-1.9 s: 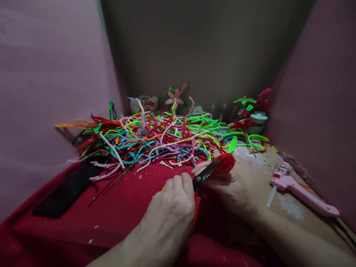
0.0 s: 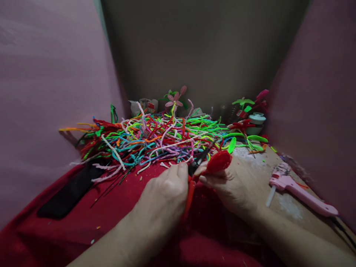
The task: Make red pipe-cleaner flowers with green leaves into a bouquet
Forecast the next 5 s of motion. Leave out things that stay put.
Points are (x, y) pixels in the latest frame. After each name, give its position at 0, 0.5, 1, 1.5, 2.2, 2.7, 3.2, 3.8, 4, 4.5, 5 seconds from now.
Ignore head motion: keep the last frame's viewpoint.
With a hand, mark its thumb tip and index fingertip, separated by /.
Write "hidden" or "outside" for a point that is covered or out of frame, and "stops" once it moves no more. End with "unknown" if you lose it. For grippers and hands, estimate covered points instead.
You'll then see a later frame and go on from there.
red pipe-cleaner flower on a stem: (215, 165) (213, 161) (213, 158) (215, 156) (214, 151) (213, 152) (211, 153) (211, 152) stops
scissors with red and yellow handles: (191, 174) (171, 172) (178, 169) (164, 168) stops
left hand: (175, 181)/(184, 176) (163, 175)/(166, 174) (178, 170)/(178, 171) (199, 171)/(200, 174) (204, 167)/(206, 170) (203, 169)/(204, 176) (200, 173)/(204, 164) (203, 169)/(204, 177) (204, 169)/(205, 178) (198, 168)/(201, 172) (204, 163)/(203, 172)
right hand: (200, 179)/(197, 176) (204, 174)/(201, 172) (204, 171)/(201, 169) (206, 166)/(204, 162) (206, 167)/(201, 159) (204, 167)/(200, 159) (203, 166)/(200, 162) (203, 168)/(199, 167) (204, 167)/(202, 169) (203, 165)/(202, 166) (203, 165)/(196, 162)

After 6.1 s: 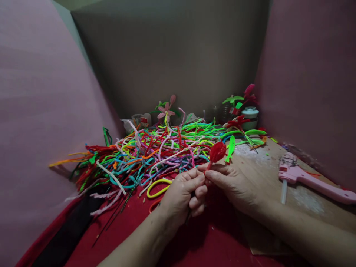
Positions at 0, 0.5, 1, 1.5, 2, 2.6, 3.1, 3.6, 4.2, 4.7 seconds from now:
left hand: (206, 175)/(208, 178) (208, 178)/(209, 185) (206, 174)/(208, 184) (204, 174)/(205, 181) (206, 176)/(208, 185) (202, 175)/(203, 186) (203, 172)/(204, 183) (205, 173)/(209, 183) (204, 175)/(207, 186) (205, 176)/(207, 183)
right hand: (207, 174)/(200, 172) (206, 171)/(205, 176) (207, 172)/(207, 183) (207, 173)/(200, 170) (208, 175)/(204, 172) (205, 175)/(201, 174) (206, 177)/(203, 178) (207, 177)/(202, 172) stops

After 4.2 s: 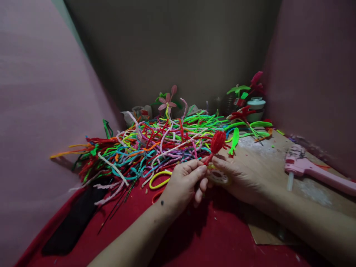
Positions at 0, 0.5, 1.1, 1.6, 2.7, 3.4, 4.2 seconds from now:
left hand: (207, 166)/(210, 177) (208, 167)/(210, 174) (207, 174)/(208, 170) (208, 169)/(209, 180) (210, 177)/(209, 166) (205, 167)/(207, 174) (211, 172)/(209, 165)
right hand: (212, 160)/(208, 166) (210, 164)/(206, 164) (209, 168)/(208, 168) (209, 171)/(205, 167) (209, 165)/(208, 163) (208, 166)/(201, 163) (210, 164)/(208, 161)

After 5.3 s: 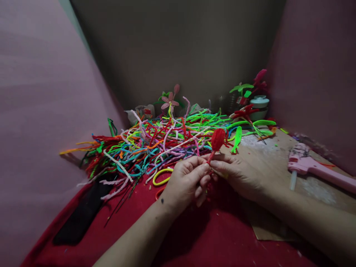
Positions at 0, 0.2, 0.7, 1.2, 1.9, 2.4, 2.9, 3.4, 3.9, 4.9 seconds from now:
left hand: (210, 165)/(212, 173) (209, 165)/(216, 167) (212, 172)/(210, 167) (206, 171)/(210, 169) (209, 165)/(213, 167) (208, 173)/(212, 171) (209, 164)/(211, 171) (207, 170)/(208, 172) (203, 172)/(209, 170) (211, 166)/(214, 176)

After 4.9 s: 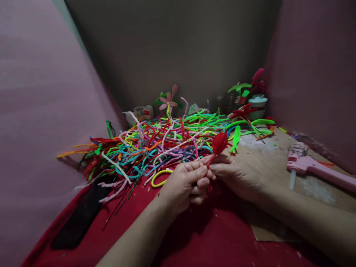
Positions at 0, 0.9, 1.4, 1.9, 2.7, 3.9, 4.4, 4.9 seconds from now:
left hand: (209, 167)/(212, 177) (203, 174)/(208, 169) (208, 168)/(212, 174) (210, 169)/(213, 177) (206, 172)/(209, 166) (209, 172)/(209, 167) (205, 170)/(210, 168) (208, 167)/(207, 174)
right hand: (210, 170)/(206, 166) (208, 167)/(208, 166) (210, 168)/(210, 162) (210, 170)/(207, 165) (209, 165)/(208, 164) (210, 164)/(209, 162) (209, 162)/(206, 164) (208, 165)/(207, 164)

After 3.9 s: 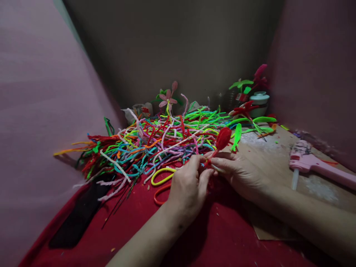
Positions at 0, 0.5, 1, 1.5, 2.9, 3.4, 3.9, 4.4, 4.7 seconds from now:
left hand: (210, 171)/(210, 165) (206, 168)/(211, 166) (210, 165)/(209, 172) (211, 166)/(211, 174) (209, 163)/(209, 172) (211, 162)/(214, 173) (209, 168)/(212, 177) (210, 170)/(215, 178) (210, 172)/(216, 173)

